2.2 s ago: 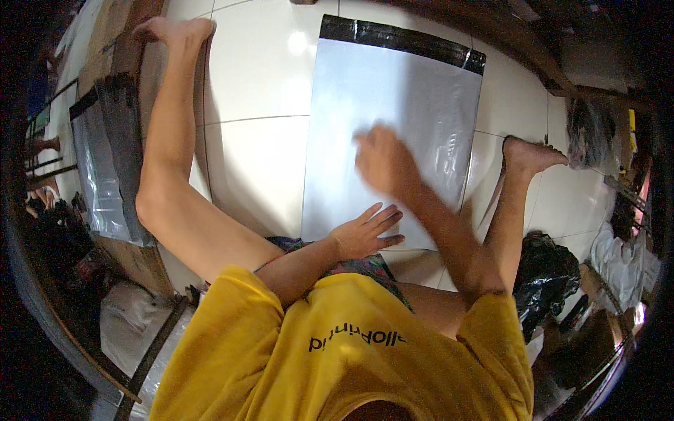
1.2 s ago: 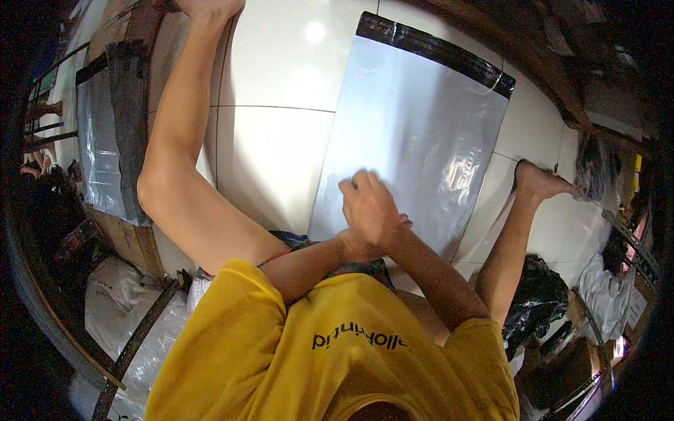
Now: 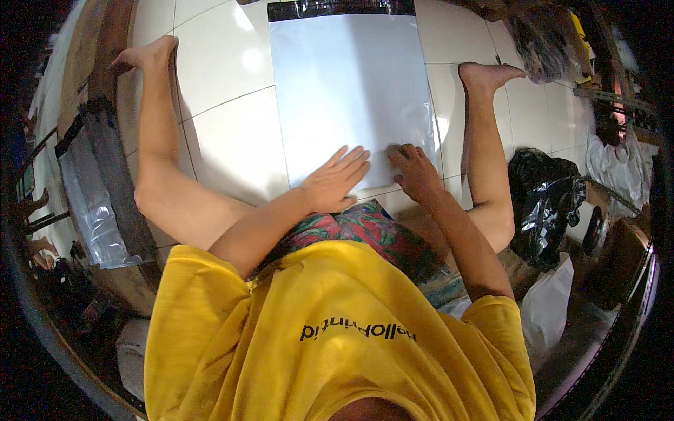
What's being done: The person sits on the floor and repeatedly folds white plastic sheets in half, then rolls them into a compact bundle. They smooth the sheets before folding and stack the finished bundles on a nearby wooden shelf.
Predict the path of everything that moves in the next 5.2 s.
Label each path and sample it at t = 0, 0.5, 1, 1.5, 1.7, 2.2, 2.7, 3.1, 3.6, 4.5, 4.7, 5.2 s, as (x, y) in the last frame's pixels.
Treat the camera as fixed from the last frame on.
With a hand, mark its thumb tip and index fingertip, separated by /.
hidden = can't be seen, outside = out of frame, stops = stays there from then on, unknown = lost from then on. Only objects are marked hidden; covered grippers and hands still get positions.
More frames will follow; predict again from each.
stack of white plastic mailers with black strip: (353, 95) (353, 94) (346, 102) (351, 91) (354, 93) (353, 92) (355, 86) (354, 83) (357, 87) (305, 98) (308, 101) (302, 108)
left hand: (354, 197)/(367, 163) (329, 200)/(336, 181) (329, 203)/(346, 178) (337, 200)/(348, 169) (296, 130)/(277, 114) (296, 109)/(275, 110) (301, 97)/(278, 98) (297, 98)/(285, 101) (296, 100)/(286, 99) (233, 80)/(214, 77) (224, 154)/(206, 166) (251, 173)/(239, 191)
right hand: (398, 178)/(394, 153) (343, 164)/(350, 138) (382, 171)/(391, 138) (411, 146)/(421, 121) (421, 121)/(430, 111) (417, 98)/(427, 99) (414, 84)/(427, 84) (415, 85)/(421, 85) (418, 88)/(419, 86) (391, 67)/(400, 60) (362, 22)/(376, 9) (347, 31)/(357, 17)

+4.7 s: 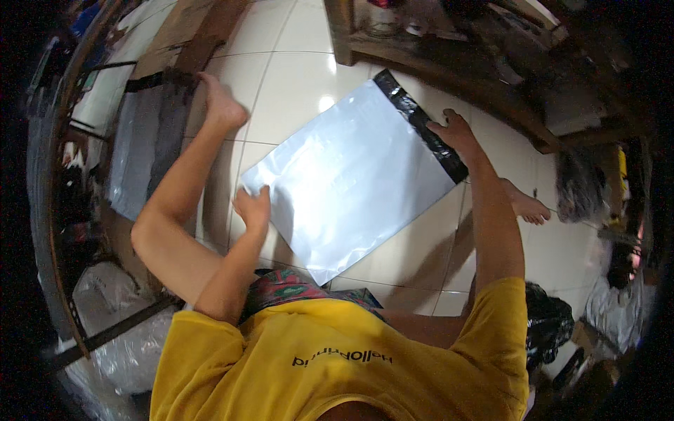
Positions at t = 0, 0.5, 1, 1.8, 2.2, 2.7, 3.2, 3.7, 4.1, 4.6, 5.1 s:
stack of white plastic mailers with black strip: (356, 177) (348, 179) (352, 175) (352, 176) (329, 154) (99, 139) (27, 184) (44, 205) (47, 197) (49, 199) (52, 199)
left hand: (267, 186)/(246, 187) (282, 213)/(264, 222) (280, 210)/(273, 213) (281, 203)/(279, 205) (229, 177)/(232, 175) unknown
right hand: (428, 124)/(445, 113) (413, 125)/(426, 113) (415, 130)/(422, 121) (422, 124)/(429, 113) (444, 92)/(457, 70) unknown

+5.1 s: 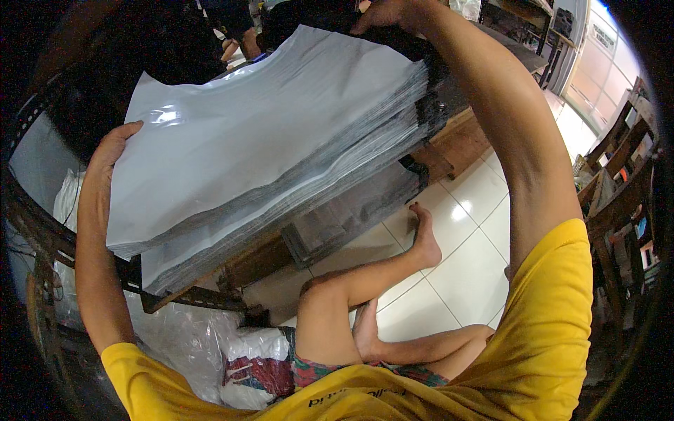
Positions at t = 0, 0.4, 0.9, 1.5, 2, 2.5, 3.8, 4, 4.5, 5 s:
left hand: (138, 123)/(145, 129) (144, 133)/(151, 141) (157, 154)/(163, 156) (161, 157)/(167, 160) (166, 156)/(173, 161) (166, 157)/(170, 161) (321, 147)/(319, 121) (475, 276)/(477, 246) (446, 254)/(442, 235) (461, 260)/(456, 242)
right hand: (352, 35)/(360, 25) (356, 46)/(368, 38) (363, 63)/(366, 63) (371, 64)/(376, 67) (373, 68)/(378, 67) (332, 116)/(333, 102) (468, 288)/(471, 275) (500, 396)/(504, 390) outside outside

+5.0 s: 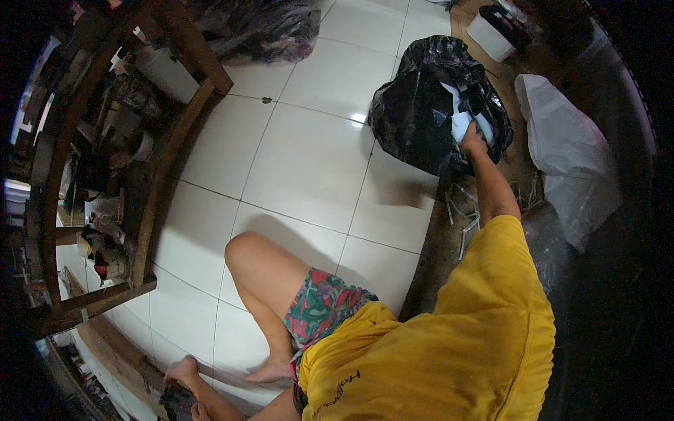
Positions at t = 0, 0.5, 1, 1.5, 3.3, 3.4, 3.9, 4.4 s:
rolled bundle of white plastic mailers: (463, 124) (468, 123) (468, 123) (447, 127) (475, 65) (485, 47) (165, 293) (152, 364)
black plastic bag: (437, 105) (443, 103) (441, 101) (429, 109) (375, 162) stops
left hand: (181, 364)/(175, 360) (184, 357)/(179, 353) (184, 362)/(179, 359) (207, 396)/(202, 394) (201, 402)/(195, 397) (190, 391)/(183, 385) (206, 341)/(156, 321) (184, 360)/(131, 359)
right hand: (460, 143)/(473, 122) (459, 129)/(468, 132) (455, 137)/(462, 147) (438, 134)/(435, 141) (501, 32)/(505, 20) outside (131, 301)/(40, 246) (159, 344)/(126, 300)

